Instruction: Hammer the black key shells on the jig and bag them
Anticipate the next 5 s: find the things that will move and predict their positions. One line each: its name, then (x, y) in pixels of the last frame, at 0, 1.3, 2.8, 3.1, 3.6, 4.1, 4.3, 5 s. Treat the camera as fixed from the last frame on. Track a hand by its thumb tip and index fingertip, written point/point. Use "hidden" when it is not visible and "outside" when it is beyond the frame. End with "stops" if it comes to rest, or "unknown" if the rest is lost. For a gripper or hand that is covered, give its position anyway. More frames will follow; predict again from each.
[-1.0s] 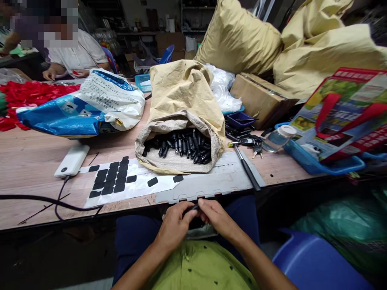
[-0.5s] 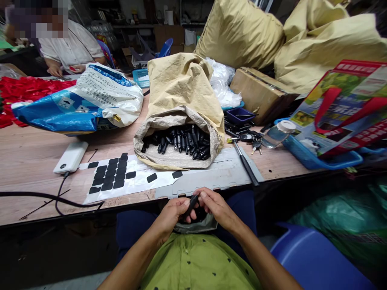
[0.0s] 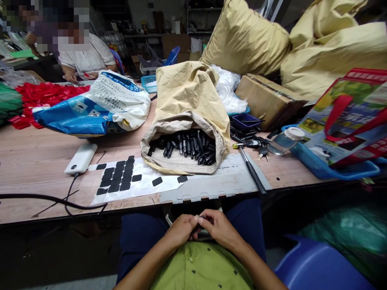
small hammer with yellow head and black grip: (251, 168) (251, 168) (214, 195) (212, 195) (246, 179) (250, 177) stops
black key shell: hidden (180, 166) (192, 178) (192, 179) (192, 177) (194, 177) (195, 178) (191, 177)
left hand: (202, 215)/(199, 230) (187, 170)/(182, 168) (194, 180)/(196, 177) (194, 180)/(196, 177) (193, 178)/(196, 176) (193, 177)/(196, 177) (194, 178)/(196, 178) (191, 177)/(193, 183)
right hand: (198, 217)/(200, 224) (242, 179)/(238, 176) (213, 196)/(207, 180) (209, 197)/(204, 181) (243, 179)/(239, 168) (227, 170)/(224, 162) (198, 180)/(199, 178) (193, 177)/(197, 185)

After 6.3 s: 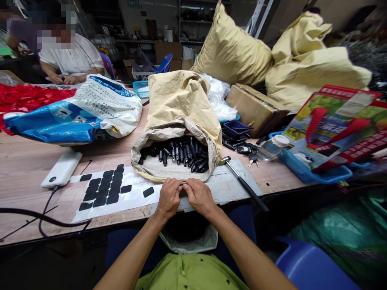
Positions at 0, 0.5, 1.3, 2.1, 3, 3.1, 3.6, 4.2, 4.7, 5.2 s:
small hammer with yellow head and black grip: (241, 180) (241, 180) (241, 180) (241, 180) (241, 180) (241, 180) (241, 180) (242, 182) (225, 194) (205, 198)
black key shell: (183, 184) (186, 185) (187, 186) (197, 236) hidden hidden hidden hidden hidden hidden
black key shell: hidden hidden hidden hidden (164, 159) (167, 162) (168, 170) (184, 185) stops
left hand: (182, 185)/(186, 187) (182, 183)/(185, 189) (183, 185)/(184, 192) (193, 236)/(196, 235) (167, 163)/(164, 160) (169, 167)/(167, 164) (169, 175)/(166, 174) (187, 188)/(187, 183) stops
right hand: (186, 184)/(187, 190) (191, 180)/(191, 190) (186, 189)/(186, 188) (195, 182)/(192, 185) (194, 182)/(193, 186) (194, 182)/(193, 186) (194, 183)/(193, 186) (232, 174)/(234, 169) (222, 184)/(218, 179) (204, 192)/(196, 182)

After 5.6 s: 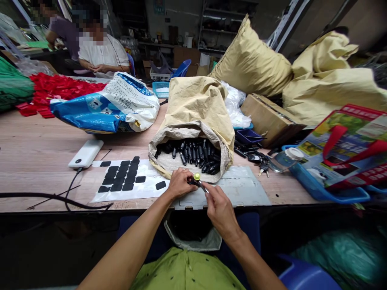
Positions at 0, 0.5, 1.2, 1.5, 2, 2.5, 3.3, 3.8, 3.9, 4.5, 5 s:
small hammer with yellow head and black grip: (212, 198) (251, 192) (248, 190) (247, 189) (249, 190) (249, 190) (249, 191) (254, 196) stops
black key shell: (193, 181) (197, 178) (193, 174) (191, 175) (191, 174) (190, 173) (184, 174) (198, 197) (200, 197) (201, 205) (199, 203)
left hand: (197, 187)/(194, 183) (195, 176)/(193, 182) (194, 174)/(193, 175) (195, 178)/(192, 175) (193, 177)/(191, 172) (193, 176)/(191, 171) (192, 176)/(186, 174) (201, 199)/(202, 196) (199, 199)/(201, 197) (196, 203)/(197, 209) (197, 207)/(200, 204)
right hand: (210, 192)/(203, 181) (250, 190)/(246, 181) (246, 186)/(244, 178) (245, 186)/(244, 178) (245, 186)/(244, 177) (245, 185)/(245, 178) (245, 186)/(245, 177) (206, 194)/(205, 201) (203, 197)/(204, 205) (204, 201)/(207, 212) (214, 191)/(205, 210)

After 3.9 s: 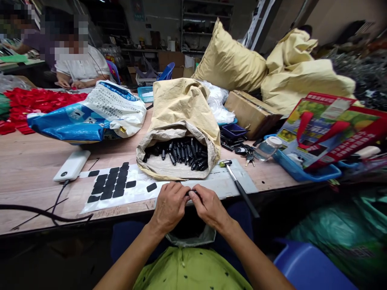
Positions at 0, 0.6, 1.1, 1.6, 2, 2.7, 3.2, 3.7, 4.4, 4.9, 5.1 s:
small hammer with yellow head and black grip: (238, 185) (238, 185) (238, 185) (238, 185) (238, 185) (238, 185) (239, 184) (219, 197) (206, 196) (240, 180) (238, 181)
black key shell: (188, 193) (190, 200) (188, 199) (187, 207) (185, 226) hidden hidden hidden hidden hidden hidden
black key shell: (172, 160) (172, 160) (172, 160) (172, 160) (172, 160) (170, 158) (184, 177) (189, 182) (187, 183) (183, 175) (181, 175)
left hand: (187, 195)/(190, 193) (185, 199)/(187, 205) (187, 203)/(190, 200) (186, 210)/(186, 214) (183, 227)/(184, 233) (176, 159)/(170, 163) (182, 177)/(181, 174) (190, 186)/(188, 182) (189, 185)/(187, 183) (181, 175)/(184, 174) (179, 173)/(182, 169)
right hand: (191, 192)/(193, 199) (192, 196)/(196, 206) (201, 185)/(195, 204) (190, 203)/(194, 211) (189, 220)/(195, 230) (207, 199)/(205, 204) (233, 178)/(235, 176) (216, 191)/(211, 184) (205, 192)/(197, 182) (237, 176)/(235, 170) (226, 174)/(224, 167)

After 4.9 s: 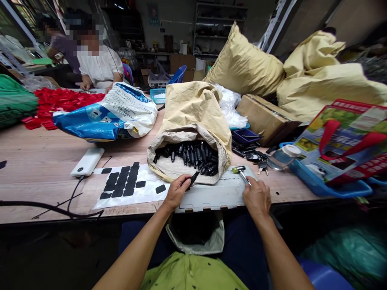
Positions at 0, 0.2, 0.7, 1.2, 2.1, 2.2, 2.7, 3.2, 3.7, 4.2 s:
black key shell: (192, 180) (191, 179) (193, 179) (193, 185) (190, 186) (191, 187) (195, 188) (204, 204) hidden hidden
left hand: (191, 180)/(193, 178) (189, 177)/(191, 173) (193, 181)/(194, 174) (194, 186)/(191, 182) (193, 189)/(191, 189) (194, 190)/(193, 189) (194, 189)/(196, 190) (202, 207)/(204, 205) (189, 237)/(190, 234) (176, 156)/(171, 157)
right hand: (249, 184)/(247, 177) (237, 182)/(235, 175) (195, 186)/(194, 182) (195, 193)/(193, 185) (195, 190)/(193, 195) (196, 190)/(195, 195) (199, 189)/(199, 196) (221, 173)/(217, 177) (223, 172)/(222, 179) (223, 172)/(221, 179)

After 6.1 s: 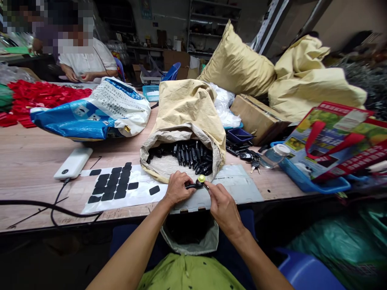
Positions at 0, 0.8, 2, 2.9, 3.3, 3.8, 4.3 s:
small hammer with yellow head and black grip: (216, 201) (248, 184) stops
black key shell: (193, 185) (187, 174) (182, 168) (185, 177) stops
left hand: (194, 189)/(193, 185) (191, 177)/(189, 173) (185, 170)/(185, 168) (189, 175)/(187, 176) (190, 175)/(188, 178) (192, 176)/(189, 178) (192, 178)/(190, 177)
right hand: (212, 191)/(203, 180) (241, 174)/(239, 168) (208, 177)/(204, 173) (190, 184)/(189, 187) (191, 183)/(190, 188) (189, 185)/(191, 189) (192, 182)/(194, 190)

